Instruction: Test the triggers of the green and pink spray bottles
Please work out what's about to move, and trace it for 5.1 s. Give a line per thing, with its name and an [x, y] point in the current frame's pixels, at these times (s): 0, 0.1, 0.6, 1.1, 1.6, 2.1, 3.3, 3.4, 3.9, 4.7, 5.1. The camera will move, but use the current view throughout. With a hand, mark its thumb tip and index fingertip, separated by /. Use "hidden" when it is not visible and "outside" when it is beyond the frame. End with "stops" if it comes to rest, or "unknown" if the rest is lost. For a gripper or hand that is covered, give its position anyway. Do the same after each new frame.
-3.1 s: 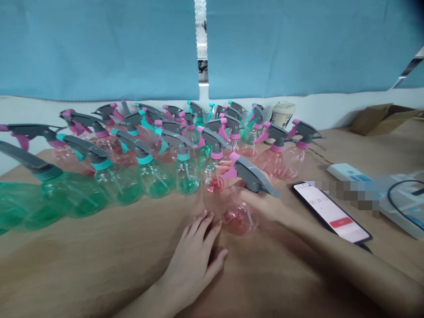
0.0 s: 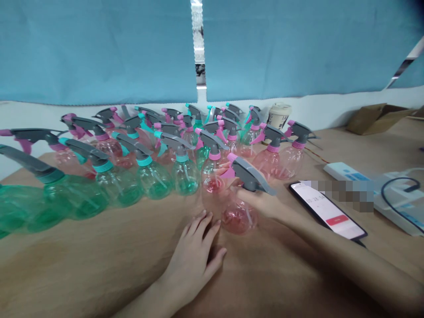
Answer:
pink spray bottle with grey head: [241, 203] [241, 203] [241, 203] [242, 203] [241, 204] [239, 205] [241, 164] [241, 164] [243, 160] stops
pink spray bottle with grey head: [270, 158] [270, 158] [270, 158] [270, 158] [270, 158] [270, 158] [270, 158] [270, 158] [270, 158] [272, 162] [278, 200]
left hand: [222, 249]/[221, 224] [222, 250]/[221, 225] [222, 250]/[221, 225] [222, 249]/[222, 224] [223, 249]/[222, 225] [224, 249]/[223, 226] [221, 245]/[221, 225] [222, 243]/[223, 225] [247, 214]/[250, 204] [255, 201]/[257, 193] [276, 232]/[266, 192]
right hand: [237, 191]/[233, 189] [237, 192]/[233, 188] [237, 192]/[234, 188] [238, 190]/[237, 179] [238, 190]/[230, 171] [224, 191]/[228, 183] [235, 171]/[248, 153] [234, 170]/[247, 152] [282, 159]/[281, 158] [269, 164]/[275, 154] [281, 213]/[289, 193]

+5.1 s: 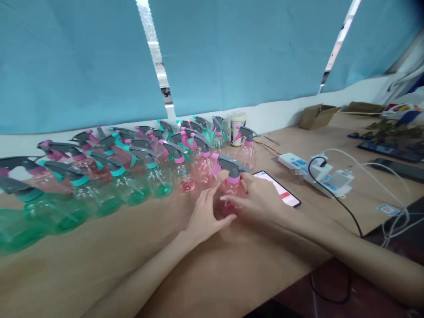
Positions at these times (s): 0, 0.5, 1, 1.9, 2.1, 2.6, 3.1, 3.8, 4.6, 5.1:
pink spray bottle with grey head: [231, 190] [211, 223] [205, 221] [206, 205] [204, 205] [204, 205] [203, 196] [203, 197] stops
left hand: [231, 215]/[220, 185] [217, 250]/[207, 210] [200, 252]/[200, 218] [194, 236]/[197, 217] [192, 233]/[194, 211] [190, 230]/[189, 207] [189, 230]/[189, 208] [189, 230]/[191, 211] stops
right hand: [226, 197]/[237, 183] [196, 226]/[196, 203] [193, 216]/[177, 199] [195, 192]/[203, 190] [193, 194]/[197, 188] [196, 193]/[196, 185] [199, 187]/[201, 184] [198, 189]/[199, 188] [198, 187]/[196, 185] [199, 190]/[201, 187]

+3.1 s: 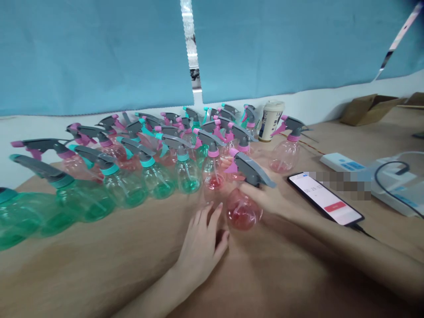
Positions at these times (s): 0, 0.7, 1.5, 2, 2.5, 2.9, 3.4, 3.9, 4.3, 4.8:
left hand: [224, 232]/[224, 206] [223, 231]/[224, 210] [225, 232]/[224, 212] [225, 231]/[225, 212] [225, 231]/[225, 214] stops
right hand: [243, 185]/[248, 182] [241, 187]/[244, 185] [244, 185]/[245, 182] [246, 189]/[251, 186] [244, 190]/[240, 189] [243, 190]/[242, 191] [244, 190]/[243, 188] [244, 189]/[244, 189] [245, 190]/[245, 188] [246, 190]/[246, 185]

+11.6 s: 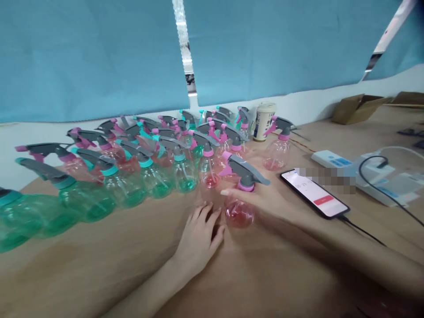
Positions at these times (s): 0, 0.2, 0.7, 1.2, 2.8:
pink spray bottle with grey head: [242, 198] [245, 200] [274, 180] [262, 153] [258, 149]
left hand: [221, 227]/[222, 212] [221, 225]/[222, 213] [239, 218]/[241, 205] [259, 199]/[262, 191] [272, 185]/[274, 173]
right hand: [229, 190]/[235, 181] [236, 208]/[235, 185] [268, 186]/[274, 171] [257, 156]/[264, 144] [276, 151]/[281, 138]

